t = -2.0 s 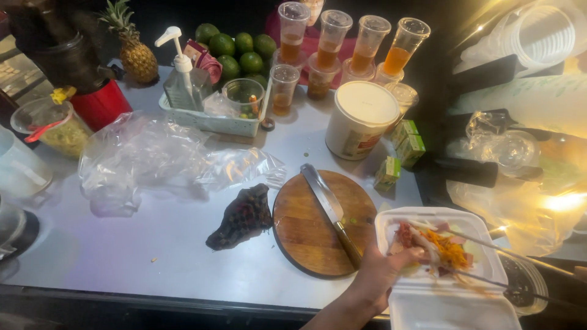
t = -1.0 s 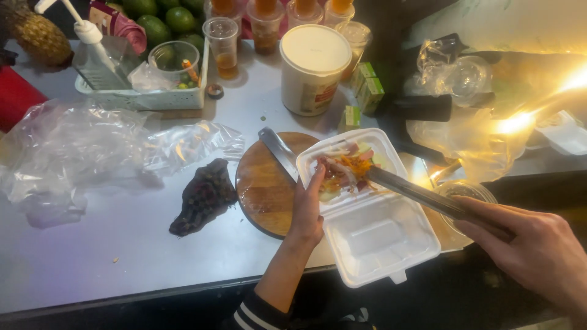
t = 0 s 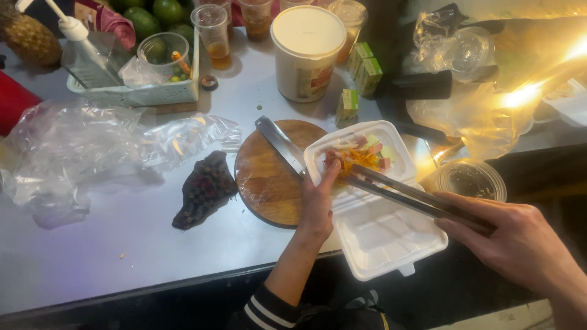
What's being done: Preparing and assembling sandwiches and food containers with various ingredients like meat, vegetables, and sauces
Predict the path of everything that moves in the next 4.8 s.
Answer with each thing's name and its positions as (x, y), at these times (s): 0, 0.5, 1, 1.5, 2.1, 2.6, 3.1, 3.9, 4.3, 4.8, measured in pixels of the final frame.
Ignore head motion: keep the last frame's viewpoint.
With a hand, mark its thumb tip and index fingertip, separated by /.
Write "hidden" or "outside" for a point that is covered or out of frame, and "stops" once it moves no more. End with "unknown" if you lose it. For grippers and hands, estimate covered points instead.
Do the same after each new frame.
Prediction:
metal tongs: (417, 197) (423, 201) (428, 201) (434, 188) (434, 182) (434, 184) (434, 183) (436, 185) (434, 184) (430, 182)
left hand: (337, 162)/(331, 149) (344, 172)/(333, 161) (350, 178)/(337, 160) (347, 172)/(336, 159) (335, 165)/(330, 156) (329, 165)/(326, 158) (327, 165)/(327, 158) (323, 164)/(328, 157) (322, 163)/(328, 161) (318, 162)/(326, 158)
right hand: (446, 227)/(439, 195) (452, 226)/(445, 202) (458, 224)/(448, 194) (463, 208)/(456, 182) (464, 205)/(460, 177) (463, 204)/(457, 177) (464, 206)/(459, 178) (464, 203)/(457, 179) (461, 203)/(455, 179) (457, 202)/(453, 176)

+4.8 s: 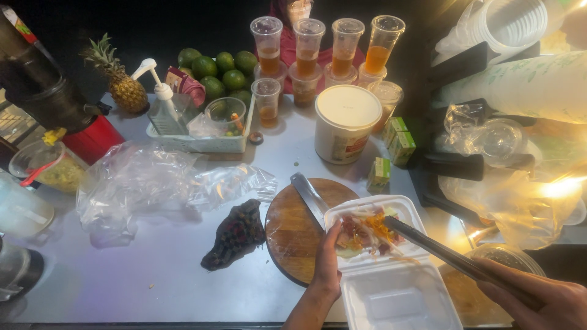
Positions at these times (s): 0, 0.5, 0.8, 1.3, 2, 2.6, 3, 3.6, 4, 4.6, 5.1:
white foam clamshell food box: (387, 263) (385, 267) (389, 265) outside outside outside outside outside outside outside outside
metal tongs: (456, 259) (468, 251) (481, 258) outside outside outside outside outside outside outside outside
left hand: (342, 221)/(351, 218) (332, 215)/(349, 213) (328, 217)/(345, 222) outside outside outside outside outside outside (577, 196)/(560, 201) (574, 190)/(554, 187)
right hand: (485, 286)/(480, 257) (503, 287)/(496, 252) (526, 295)/(506, 262) outside outside outside outside outside outside outside outside

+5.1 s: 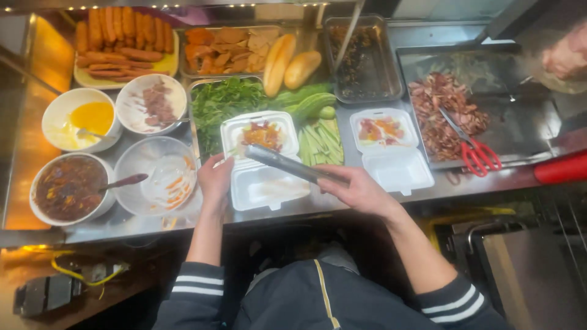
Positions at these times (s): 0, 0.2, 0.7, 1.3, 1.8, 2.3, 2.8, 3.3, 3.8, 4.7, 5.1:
metal tongs: (292, 166) (326, 163) (281, 77) outside outside outside outside (428, 145) (427, 144) (331, 43) outside
left hand: (232, 159)/(225, 154) (227, 156)/(218, 151) (237, 160)/(231, 155) (233, 175)/(231, 177) (158, 165)/(169, 149) (136, 171)/(148, 156) (183, 149)/(199, 148) (319, 143)/(328, 147) (376, 144)/(379, 149) (296, 149)/(305, 147) (165, 194)/(181, 186)
right hand: (323, 183)/(316, 166) (349, 180)/(343, 165) (309, 104)/(299, 75) outside outside outside outside (438, 156)/(442, 148) (450, 155)/(447, 142) (369, 66)/(362, 45) outside

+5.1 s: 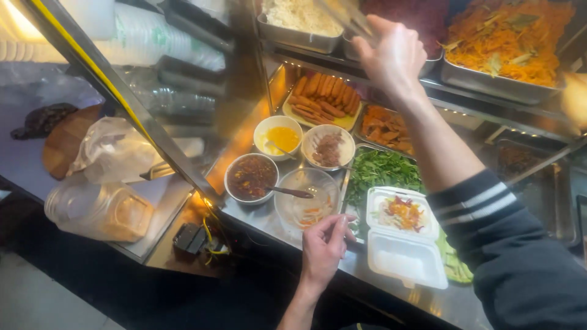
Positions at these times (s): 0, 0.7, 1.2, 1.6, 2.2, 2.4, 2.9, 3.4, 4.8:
metal tongs: (349, 18) outside hidden hidden hidden hidden outside stops
clear plastic jar of fried shallots: (99, 211) (99, 211) (99, 211) (99, 211) (179, 285) (252, 297) (411, 268) (379, 233) (535, 240)
left hand: (346, 219)/(356, 219) (515, 310)/(493, 294) (484, 327)/(466, 320) (146, 209)/(54, 226) (200, 304)/(134, 288) (265, 324)/(224, 296) (399, 302)/(397, 248) (375, 271)/(355, 216) (508, 272)/(536, 213)
right hand: (358, 42)/(373, 20) outside unknown

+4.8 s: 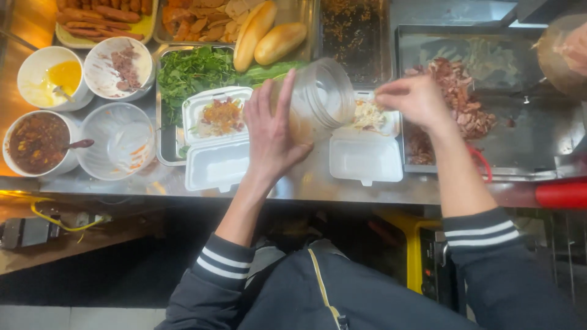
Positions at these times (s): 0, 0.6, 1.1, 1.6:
metal tongs: (423, 130) (423, 130) (423, 130) (436, 118)
clear plastic jar of fried shallots: (312, 101) (122, 194) hidden hidden
left hand: (309, 141)/(289, 74) (141, 232)/(44, 196) unknown
right hand: (375, 102)/(373, 94) (138, 195)/(115, 173) (207, 194)/(212, 185) (425, 142)/(449, 136)

